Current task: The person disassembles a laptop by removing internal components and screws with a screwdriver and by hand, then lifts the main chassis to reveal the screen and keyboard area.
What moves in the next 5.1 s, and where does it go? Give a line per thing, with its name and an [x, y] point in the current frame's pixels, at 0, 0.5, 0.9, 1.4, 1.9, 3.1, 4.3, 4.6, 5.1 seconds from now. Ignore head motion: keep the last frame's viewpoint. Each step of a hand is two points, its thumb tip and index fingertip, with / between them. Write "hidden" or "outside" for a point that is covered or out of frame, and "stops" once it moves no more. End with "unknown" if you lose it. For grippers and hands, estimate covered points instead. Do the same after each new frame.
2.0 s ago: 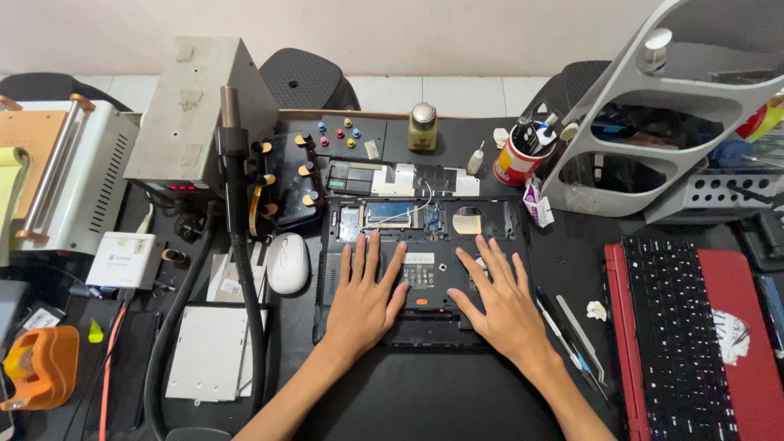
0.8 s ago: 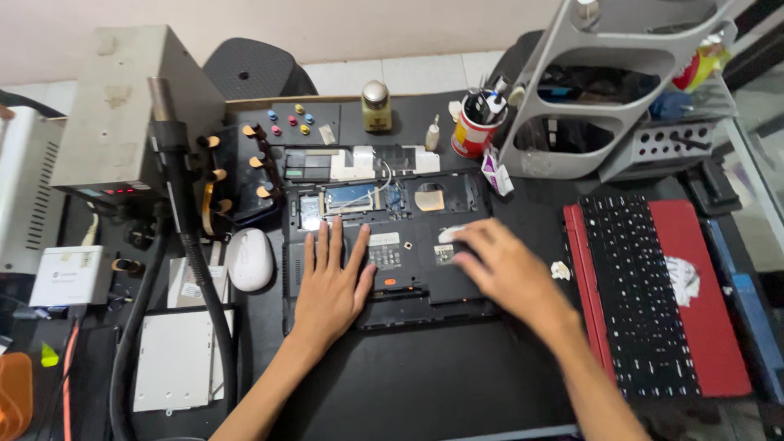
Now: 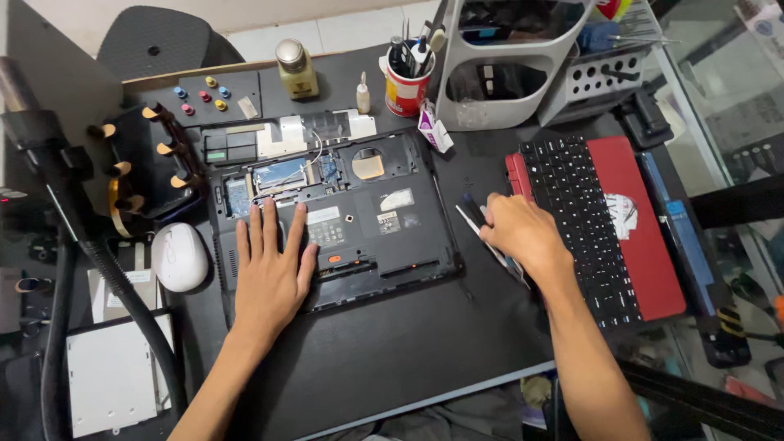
black and blue precision screwdriver: [492, 239] [502, 220] [530, 192] [571, 175] [617, 168] [478, 248] stops
curved silver tweezers: [499, 250] [502, 242] [522, 236] [553, 220] [568, 238] [434, 221] [359, 226] [368, 223] [383, 228]
slim silver craft knife: [483, 238] [481, 229] [516, 233] [546, 222] [567, 229] [451, 212] [412, 52] [398, 51] hidden
thin black pry tool: [466, 290] [466, 290] [466, 290] [466, 290] [466, 290] [466, 290] [466, 290] [466, 290] [483, 291]
left hand: [314, 248]/[298, 205] [363, 264]/[360, 224] [501, 249]/[510, 220] [526, 235]/[520, 228] [526, 245]/[536, 231] [427, 230]/[427, 224] [358, 239]/[362, 232] [361, 238]/[366, 232] [375, 245]/[379, 243]
right hand: [487, 230]/[498, 219] [497, 213]/[504, 210] [525, 181]/[523, 188] [568, 159]/[555, 154] [616, 148]/[592, 145] [469, 201]/[468, 192] [441, 32]/[442, 27] [422, 63]/[420, 33] [459, 290]/[473, 274]

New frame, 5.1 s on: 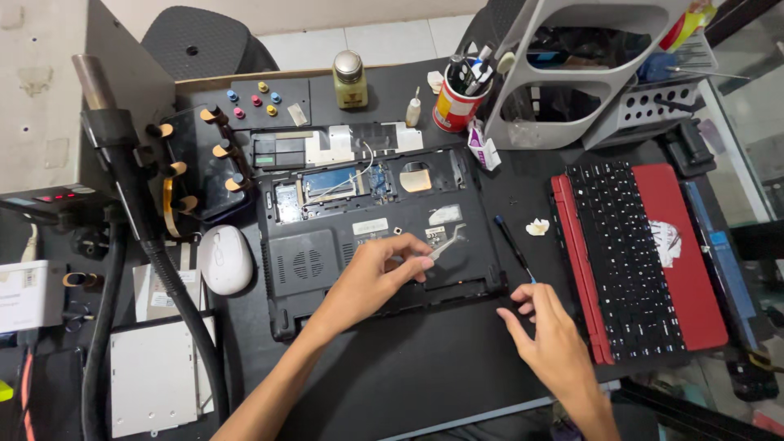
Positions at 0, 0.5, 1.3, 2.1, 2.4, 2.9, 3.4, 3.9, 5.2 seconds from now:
black and blue precision screwdriver: [519, 257] [519, 257] [519, 257] [519, 257] [519, 257] [519, 257] [519, 257] hidden [515, 238]
curved silver tweezers: [441, 246] [427, 245] [417, 230] [415, 217] [397, 217] [484, 70] hidden hidden hidden
thin black pry tool: [525, 314] [544, 313] [558, 193] [463, 79] hidden hidden hidden hidden hidden
left hand: [428, 262]/[430, 260] [420, 256]/[423, 251] [408, 244]/[413, 241] [404, 235]/[410, 229] [398, 227]/[400, 217] [363, 211]/[367, 199] [269, 183]/[277, 172] [308, 210]/[291, 193] [348, 218]/[322, 184]
right hand: [504, 311]/[520, 296] [554, 336]/[559, 310] [540, 196]/[556, 177] [460, 108]/[457, 95] [407, 197]/[406, 181] [483, 61]/[486, 53] [472, 100]/[479, 73] [457, 242]/[465, 211] [506, 231]/[508, 218]

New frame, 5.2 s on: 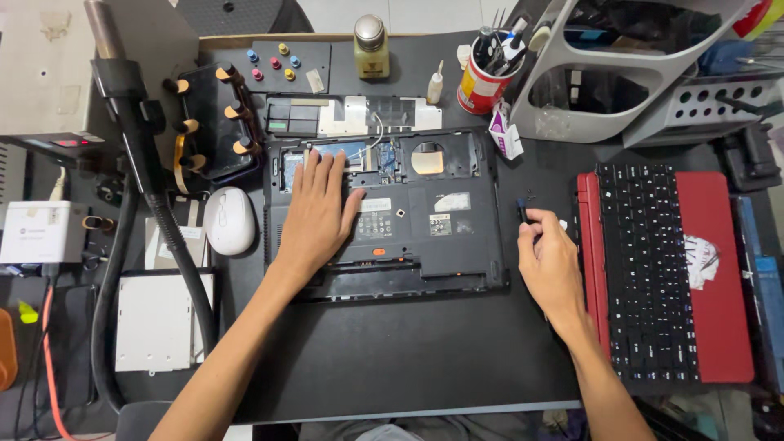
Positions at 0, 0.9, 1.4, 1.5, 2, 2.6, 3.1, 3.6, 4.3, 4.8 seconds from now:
black upside-down laptop: [385, 217] [385, 217] [387, 213] [386, 211] [388, 251] [383, 262] stops
black and blue precision screwdriver: [532, 235] [521, 209] [528, 210] [524, 203] [527, 244] [609, 165] [545, 145] [542, 157] [540, 136] [484, 104]
left hand: [361, 194]/[338, 155] [362, 201]/[336, 160] [336, 210]/[301, 177] [334, 209]/[299, 175] [337, 238]/[303, 199] [351, 229]/[323, 191] [401, 209]/[387, 173] [403, 197]/[379, 149] [511, 166]/[522, 150] [294, 164]/[309, 133]
right hand: [524, 227]/[528, 214] [494, 203]/[506, 194] [498, 203]/[508, 191] [496, 200]/[506, 189] [496, 241]/[508, 249] [606, 159]/[616, 143] [550, 135]/[594, 103] [545, 138]/[591, 100] [530, 140]/[576, 104] [490, 111]/[531, 86]

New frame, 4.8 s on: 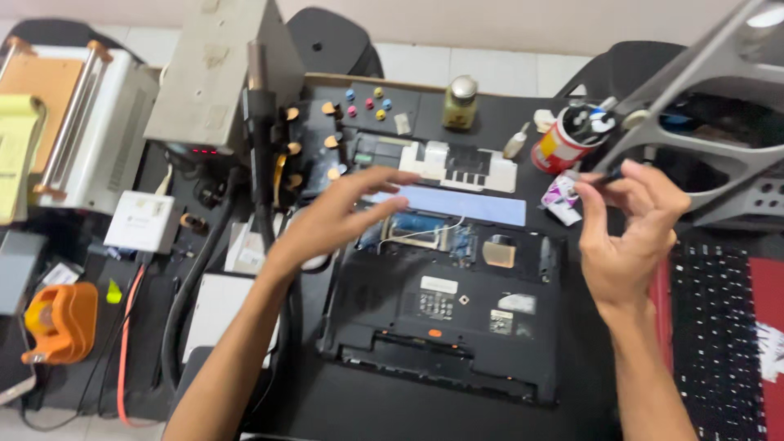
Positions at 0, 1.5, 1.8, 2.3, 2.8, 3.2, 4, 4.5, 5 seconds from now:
black and blue precision screwdriver: [590, 183] [338, 165] [336, 150] [337, 155] [342, 160] [340, 167] [434, 183] [679, 213] outside
left hand: [402, 205]/[415, 180] [359, 182]/[361, 165] [356, 180]/[360, 161] [355, 178]/[360, 169] [362, 180]/[355, 177] [364, 187]/[344, 173] [391, 225]/[388, 218] [503, 266]/[491, 253] [586, 254]/[604, 240]
right hand: [583, 185]/[631, 172] [344, 166]/[347, 153] [338, 156]/[347, 141] [344, 164]/[351, 145] [337, 174]/[350, 152] [335, 180]/[347, 154] [451, 185]/[484, 151] [710, 207]/[783, 194] outside

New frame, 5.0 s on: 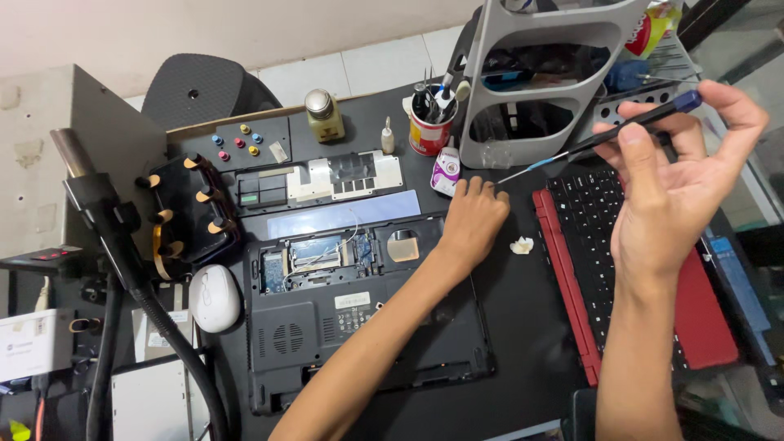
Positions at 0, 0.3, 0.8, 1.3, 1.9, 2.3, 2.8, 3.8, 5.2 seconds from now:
black and blue precision screwdriver: [598, 140] [594, 143] [324, 241] [224, 265] [206, 268] [209, 263] [227, 260] [491, 218] [533, 257]
left hand: [485, 216]/[494, 199] [468, 223]/[469, 202] [197, 272]/[210, 257] [203, 274]/[214, 261] [236, 273]/[241, 264] [236, 277]/[243, 261] [244, 276]/[253, 261] [266, 273]/[272, 255] [269, 274]/[276, 255]
right hand: [622, 134]/[698, 101] [618, 139]/[699, 102] [346, 224]/[367, 196] [237, 262]/[228, 233] [204, 279]/[197, 251] [213, 272]/[212, 246] [250, 264]/[242, 244] [507, 214]/[547, 196] [557, 257]/[610, 242]

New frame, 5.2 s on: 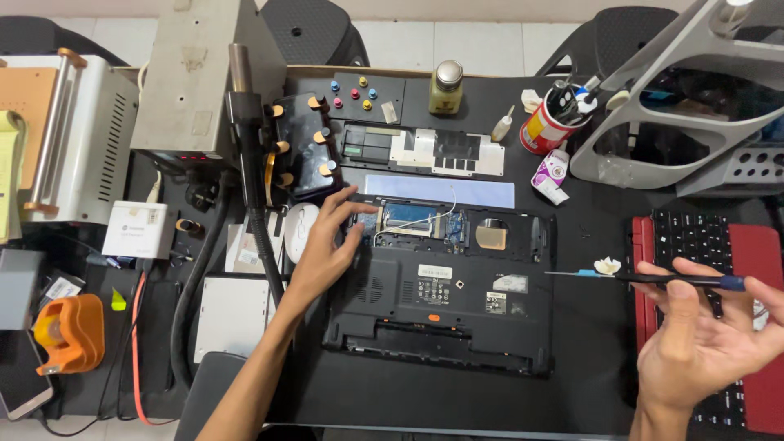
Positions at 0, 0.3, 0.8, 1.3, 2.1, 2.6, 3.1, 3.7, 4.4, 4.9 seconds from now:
black and blue precision screwdriver: [643, 278] [644, 273] [595, 210] [501, 198] [488, 192] [489, 173] [491, 177] [490, 183] [498, 185] [485, 183]
left hand: [362, 226]/[372, 209] [358, 226]/[370, 210] [368, 245]/[379, 231] [371, 253]/[383, 240] [438, 196]/[449, 181] [492, 184]/[505, 152] [494, 192]/[506, 169] [495, 192]/[484, 175] [489, 198]/[489, 181] [493, 201]/[473, 171]
right hand: [674, 285]/[745, 285] [675, 284]/[743, 280] [622, 213]/[680, 214] [519, 190]/[549, 173] [482, 177]/[515, 159] [494, 174]/[507, 159] [495, 178]/[514, 163] [479, 185]/[503, 165] [484, 188]/[514, 165] [480, 187]/[502, 160]

